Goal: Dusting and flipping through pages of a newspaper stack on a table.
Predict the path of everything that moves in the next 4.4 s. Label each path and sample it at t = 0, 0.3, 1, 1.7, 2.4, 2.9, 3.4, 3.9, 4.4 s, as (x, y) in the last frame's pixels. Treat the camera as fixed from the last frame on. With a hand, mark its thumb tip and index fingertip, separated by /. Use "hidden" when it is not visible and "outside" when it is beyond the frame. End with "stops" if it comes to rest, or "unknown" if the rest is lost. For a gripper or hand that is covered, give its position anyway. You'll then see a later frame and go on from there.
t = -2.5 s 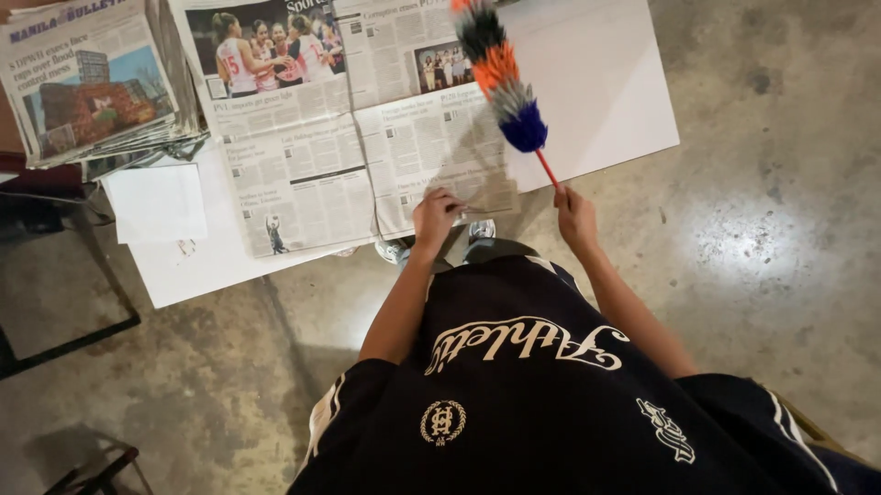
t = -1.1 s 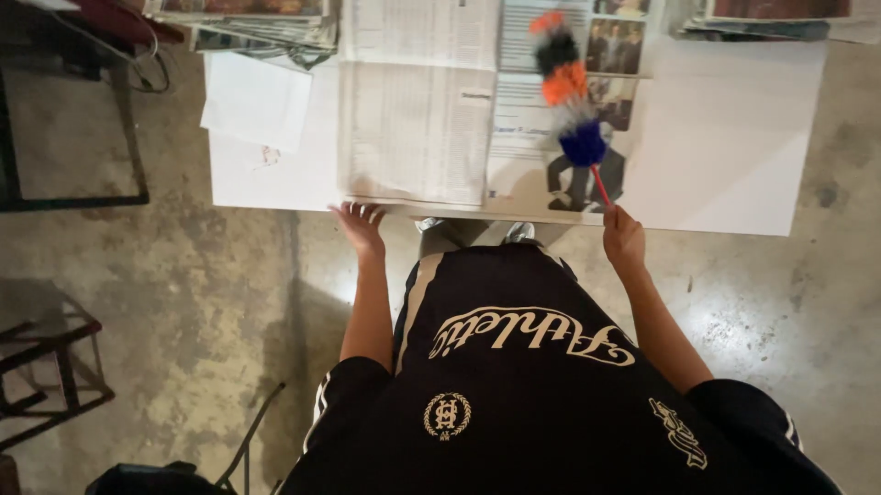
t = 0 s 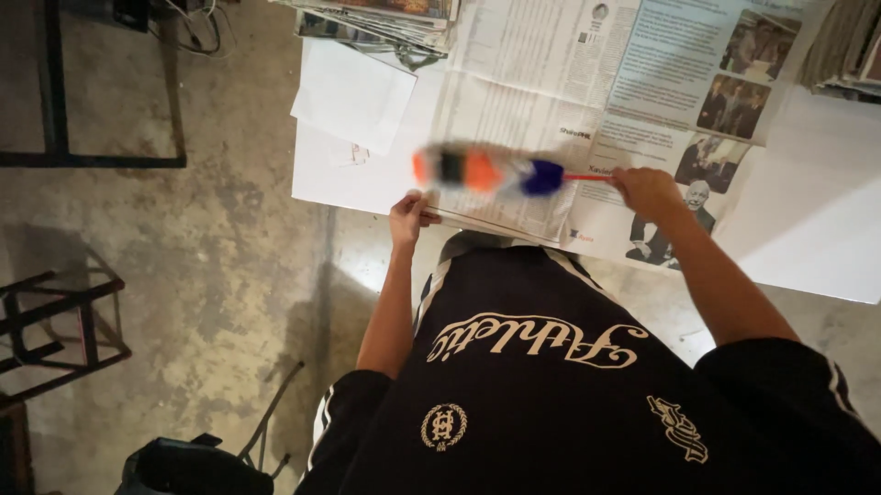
multicolored feather duster: (509, 172) (627, 29) (685, 109) (747, 172) (757, 171) (771, 167) (754, 169) (763, 172) (771, 165)
newspaper with tax evasion headline: (600, 110) (600, 117) (557, 123) (552, 114) stops
left hand: (424, 198)/(427, 198) (425, 198)/(428, 200) (437, 196)/(440, 191) (480, 179)/(481, 172) (630, 227)/(628, 223) (626, 227)/(625, 225) (629, 233)/(630, 229) (631, 232)/(626, 220) (614, 208)/(614, 204)
right hand: (616, 178)/(620, 177) (671, 101)/(677, 112) (697, 209)/(694, 212) (739, 277)/(726, 290) (736, 276)/(721, 288) (745, 270)/(727, 284) (731, 270)/(714, 286) (736, 273)/(716, 290) (739, 267)/(716, 282)

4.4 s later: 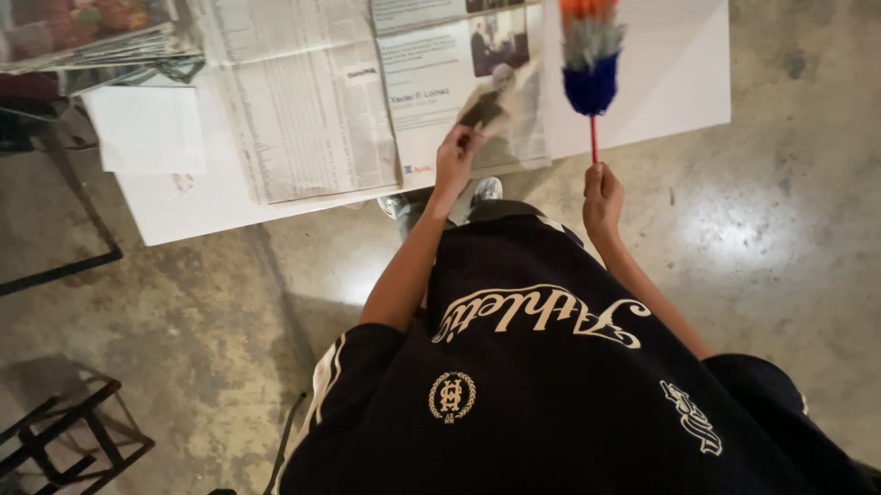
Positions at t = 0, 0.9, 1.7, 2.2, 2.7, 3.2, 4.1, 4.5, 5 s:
multicolored feather duster: (591, 52) (518, 85) (406, 23) (380, 83) (329, 93) (379, 49) (517, 84) (567, 61) (604, 79)
newspaper with tax evasion headline: (381, 76) (410, 84) (411, 48) (400, 44) (388, 41) (379, 45) (361, 41) (361, 41) (366, 20)
left hand: (480, 145)/(479, 141) (300, 205)/(302, 205) (287, 182)/(304, 192) (284, 192)/(293, 202) (277, 186)/(286, 198) (268, 188)/(278, 199) (249, 177)/(245, 182) (410, 144)/(411, 137) (500, 140)/(494, 131)
right hand: (599, 162)/(589, 185) (577, 170)/(588, 177) (494, 78)/(497, 79) (473, 82)/(479, 79) (419, 95)/(430, 92) (469, 107)/(476, 103) (545, 186)/(547, 191) (580, 168)/(577, 179) (600, 183)/(587, 200)

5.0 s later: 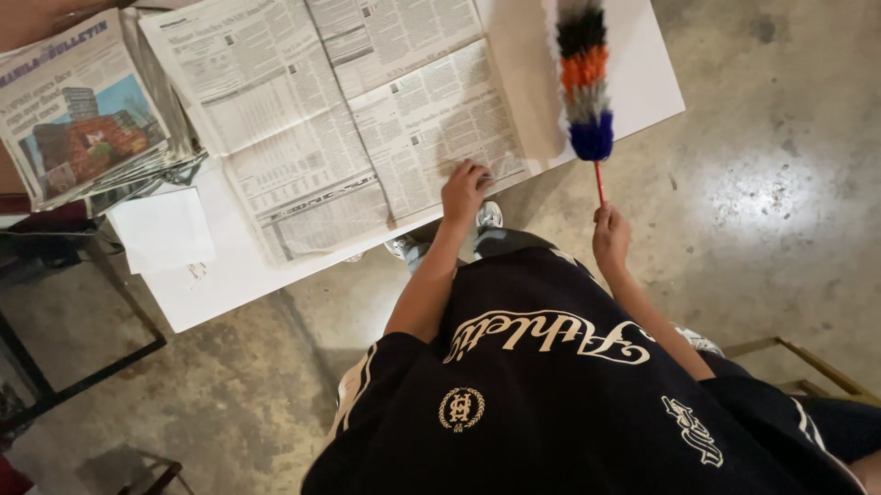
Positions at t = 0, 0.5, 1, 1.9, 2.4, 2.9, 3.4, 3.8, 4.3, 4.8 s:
multicolored feather duster: (586, 102) (573, 74) (529, 45) (467, 101) (409, 131) (368, 184) (346, 65) (514, 42) (547, 109) (542, 101)
newspaper with tax evasion headline: (347, 103) (353, 106) (357, 114) (407, 108) (415, 113) (409, 102) (401, 108) (401, 124) (385, 131) (376, 132)
left hand: (496, 183)/(488, 175) (490, 170)/(487, 169) (400, 166)/(389, 157) (312, 253)/(320, 250) (322, 260)/(323, 258) (323, 256)/(331, 252) (312, 252)/(320, 255) (307, 258)/(315, 262) (295, 260)/(299, 264) (335, 238)/(329, 232)
right hand: (606, 202)/(598, 221) (586, 176)/(584, 194) (552, 146)/(539, 165) (551, 157)/(556, 161) (517, 129)/(510, 123) (449, 149)/(455, 143) (418, 119)/(428, 115) (545, 137)/(550, 133) (586, 196)/(589, 202) (593, 179)/(599, 189)

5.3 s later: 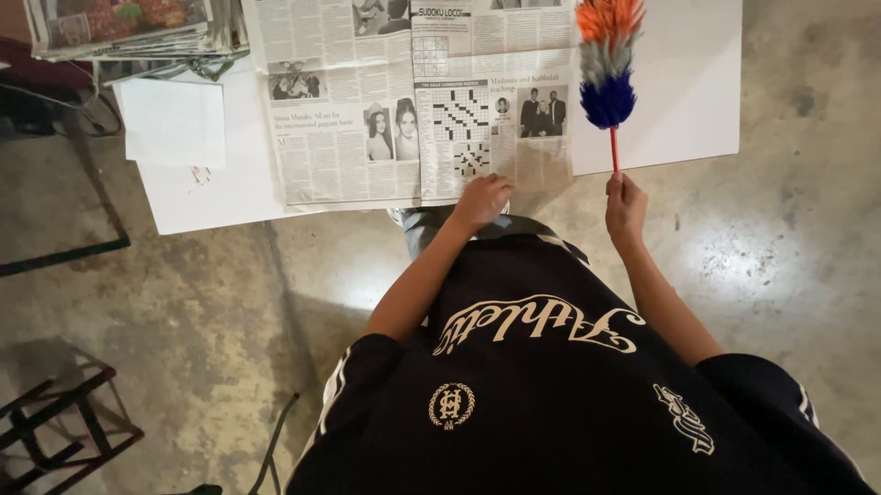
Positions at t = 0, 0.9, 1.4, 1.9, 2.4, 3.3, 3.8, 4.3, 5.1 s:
multicolored feather duster: (607, 69) (588, 44) (426, 147) (491, 45) (428, 151) (572, 63) (540, 47) stops
newspaper with tax evasion headline: (416, 89) (368, 96) (404, 110) (417, 106) (435, 108) (429, 103) (436, 69) (423, 75) (541, 25)
left hand: (506, 199)/(512, 191) (320, 194)/(315, 188) (330, 198)/(325, 197) (341, 207)/(343, 221) (336, 203)/(344, 205) (363, 173)/(366, 183) (368, 143)/(356, 113) (448, 189)/(448, 136) (394, 53)/(374, 17)
right hand: (618, 172)/(610, 194) (603, 151)/(595, 168) (526, 191)/(530, 188) (572, 117)/(573, 117) (546, 181)/(537, 169) (605, 137)/(613, 137) (499, 146)/(496, 141) (458, 134)/(485, 105) (523, 130)/(527, 112)

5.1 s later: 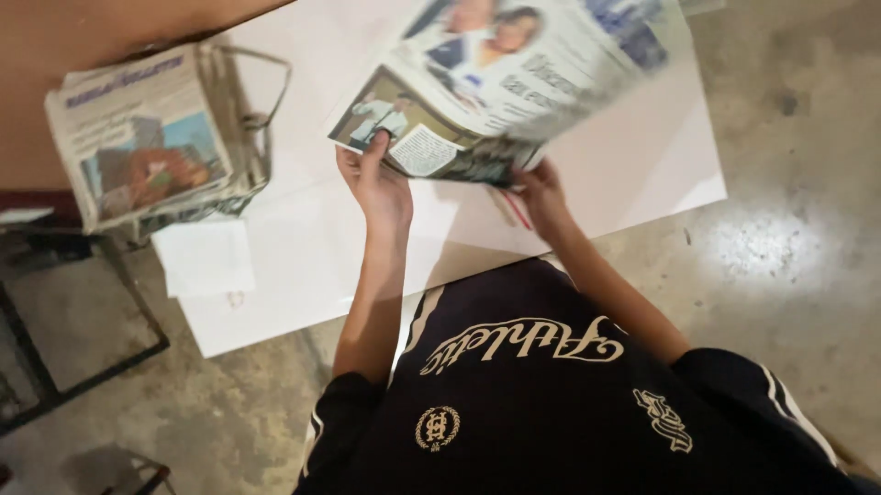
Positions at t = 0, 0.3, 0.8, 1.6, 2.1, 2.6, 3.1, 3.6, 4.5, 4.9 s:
newspaper with tax evasion headline: (509, 76) outside outside (386, 135) stops
Manila Bulletin newspaper with building photo: (140, 138) (140, 138) (140, 138) (140, 138) (140, 138) (184, 152) (226, 177) (256, 232) (147, 300) (32, 322)
left hand: (383, 134)/(361, 109) (446, 128)/(437, 112) (566, 65)/(531, 36) (387, 94)/(385, 88) (230, 171)/(222, 164) (214, 168)/(194, 159) (253, 207)/(255, 202) (307, 224)/(310, 225) (293, 242)/(296, 245) (270, 242)/(240, 223)
right hand: (513, 168)/(514, 151) (626, 106)/(650, 75) outside (575, 2)/outside (350, 104)/(354, 101) (363, 118)/(370, 116) (423, 173)/(427, 171) (438, 208)/(442, 194) (296, 160)/(297, 163) (321, 154)/(312, 146)

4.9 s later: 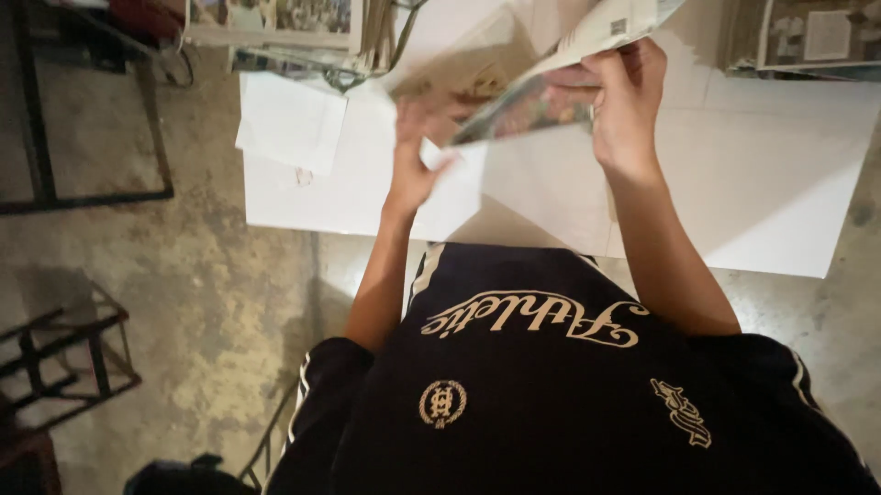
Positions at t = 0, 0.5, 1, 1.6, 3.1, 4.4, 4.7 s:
multicolored feather duster: (773, 76) (773, 76) (618, 89) (603, 67) (579, 86) (503, 195) (636, 119)
Manila Bulletin newspaper with building photo: (551, 76) (590, 62) (520, 86) (522, 103) (525, 110) (533, 106) (525, 107)
left hand: (444, 132)/(425, 99) (502, 75)/(491, 82) (448, 45)/(408, 5) (476, 129)/(461, 93) (474, 143)/(462, 99) (452, 183)/(431, 146) (453, 169)/(453, 147)
right hand: (592, 52)/(581, 40) (718, 23)/(730, 0) (624, 204)/(635, 206) (597, 128)/(595, 129) (607, 161)/(612, 159) (585, 238)/(595, 244) (649, 202)/(648, 213)

